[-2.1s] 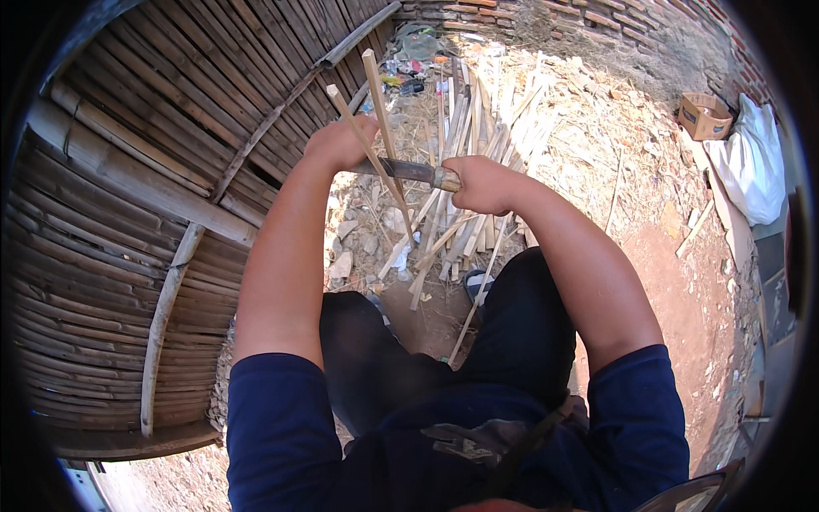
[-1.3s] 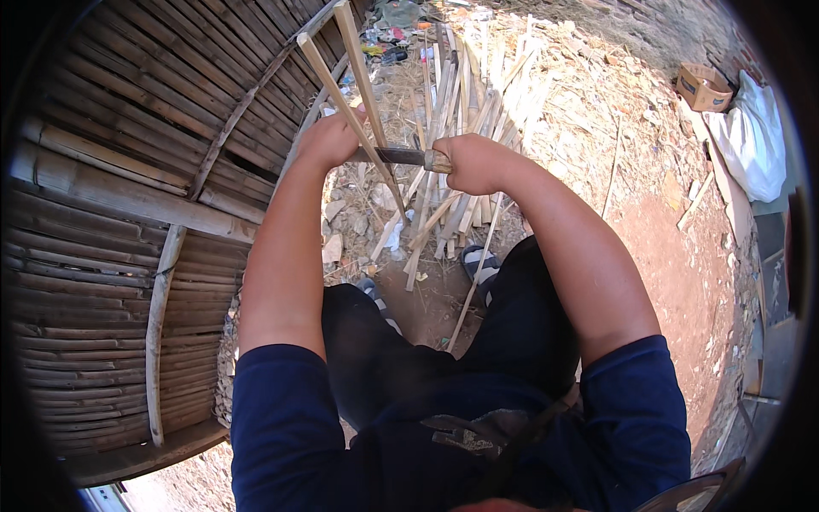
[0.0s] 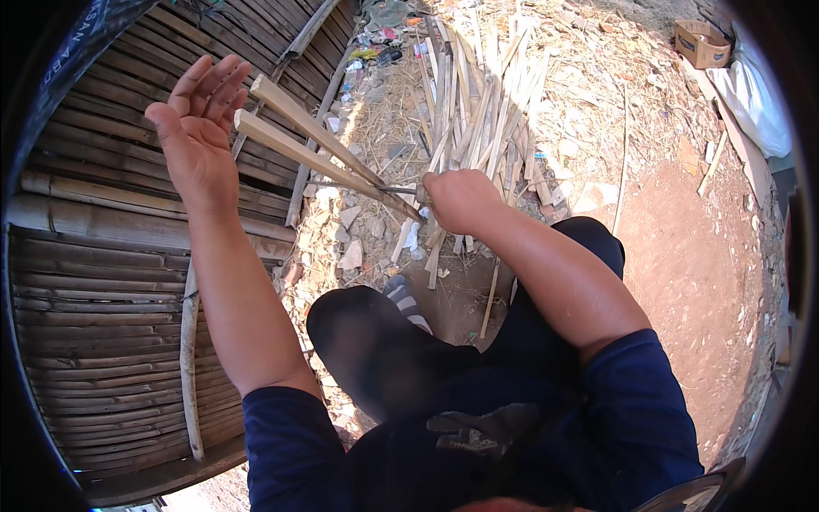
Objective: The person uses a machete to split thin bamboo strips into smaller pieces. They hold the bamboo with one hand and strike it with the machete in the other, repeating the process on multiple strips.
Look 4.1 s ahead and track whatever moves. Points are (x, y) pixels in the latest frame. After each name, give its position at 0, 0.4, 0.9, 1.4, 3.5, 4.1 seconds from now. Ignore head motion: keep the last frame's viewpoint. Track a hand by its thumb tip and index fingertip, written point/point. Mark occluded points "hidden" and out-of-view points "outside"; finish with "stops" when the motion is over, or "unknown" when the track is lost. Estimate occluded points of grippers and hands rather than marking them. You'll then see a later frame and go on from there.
machete with wooden handle: (407, 191) (408, 198) (406, 190) (395, 196) (402, 210) (398, 210)
long bamboo strip: (330, 170) (341, 190) (347, 174) (333, 181) (320, 188) (311, 196)
thin bamboo strip: (335, 146) (348, 168) (350, 143) (332, 157) (319, 162) (309, 168)
left hand: (152, 110)/(212, 62) (181, 121)/(244, 63) (233, 72)/(242, 40) (198, 93)/(208, 75) (204, 99)/(176, 100) (181, 119)/(170, 110)
right hand: (446, 207)/(438, 193) (446, 208)/(438, 198) (440, 208)/(431, 195) (432, 211)/(424, 198) (419, 229)/(430, 214) (430, 227)/(426, 217)

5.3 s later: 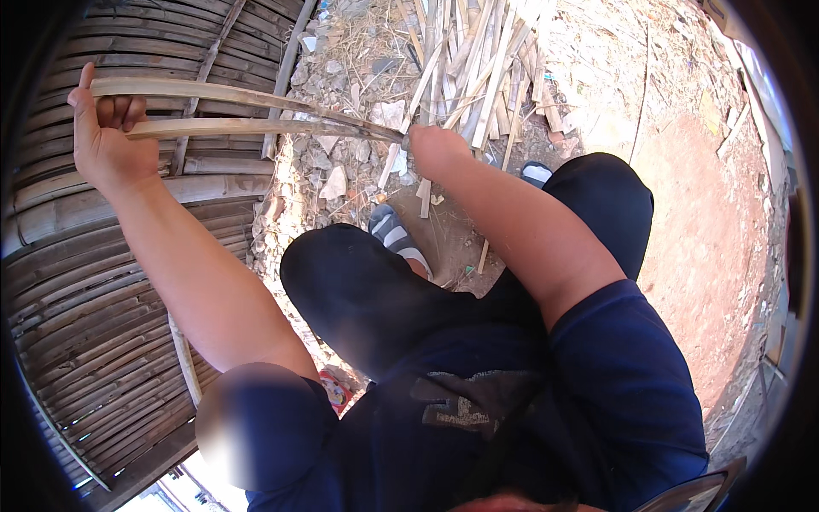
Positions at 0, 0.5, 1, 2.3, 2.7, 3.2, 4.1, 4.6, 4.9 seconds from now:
machete with wooden handle: (398, 136) (392, 131) (409, 140) (423, 131) (438, 132) (441, 116) (455, 61) (458, 38) outside
long bamboo strip: (262, 125) (261, 121) (260, 125) (268, 142) (261, 174) (270, 197) (267, 216) (259, 206) (256, 168)
thin bamboo strip: (262, 99) (269, 69) (264, 98) (272, 95) (258, 135) (378, 38) stops
left hand: (74, 90)/(99, 64) (83, 78)/(106, 47) (81, 95)/(102, 62) (87, 147)/(99, 112) (69, 244)/(68, 211) (91, 293)/(85, 269) (101, 364)/(87, 343) (103, 377)/(90, 356) (121, 363)/(116, 325)
right hand: (427, 157)/(423, 147) (426, 163)/(434, 167) (436, 156)/(433, 150) (454, 146)/(453, 139) (466, 147)/(463, 135) (469, 147)/(476, 152) (442, 99)/(452, 94) (433, 72)/(440, 67) (451, 12)/(447, 12)

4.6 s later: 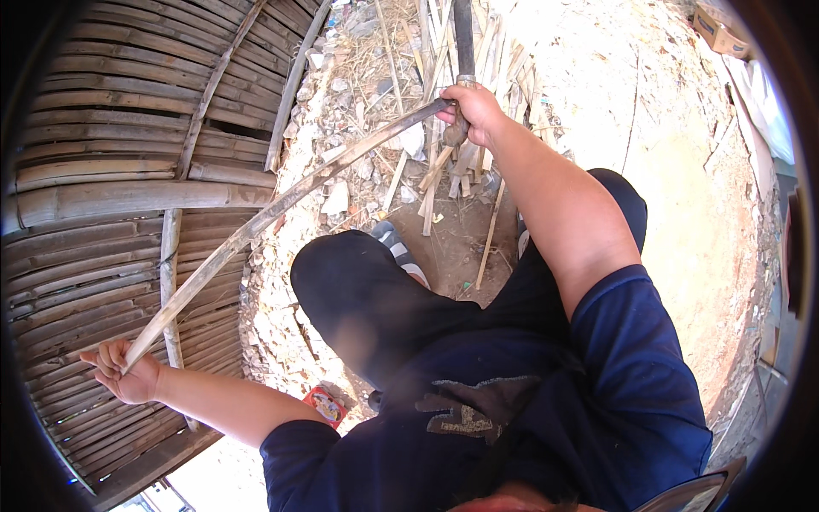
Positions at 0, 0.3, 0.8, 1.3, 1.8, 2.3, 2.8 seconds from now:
machete with wooden handle: (466, 61) (499, 14) outside outside outside (379, 77) (384, 46)
long bamboo strip: (275, 210) (275, 171) (338, 115) (387, 64) (420, 46) (355, 13) (364, 20)
left hand: (95, 375)/(83, 352) (115, 362)/(112, 323) (188, 303)/(205, 283) (303, 189)/(260, 152) (352, 161)/(333, 151) (349, 142)/(325, 148) (339, 142)/(315, 143)
right hand: (441, 93)/(447, 88) (463, 37)/(459, 36) outside outside outside (449, 83)/(442, 63) (440, 60)/(456, 44)

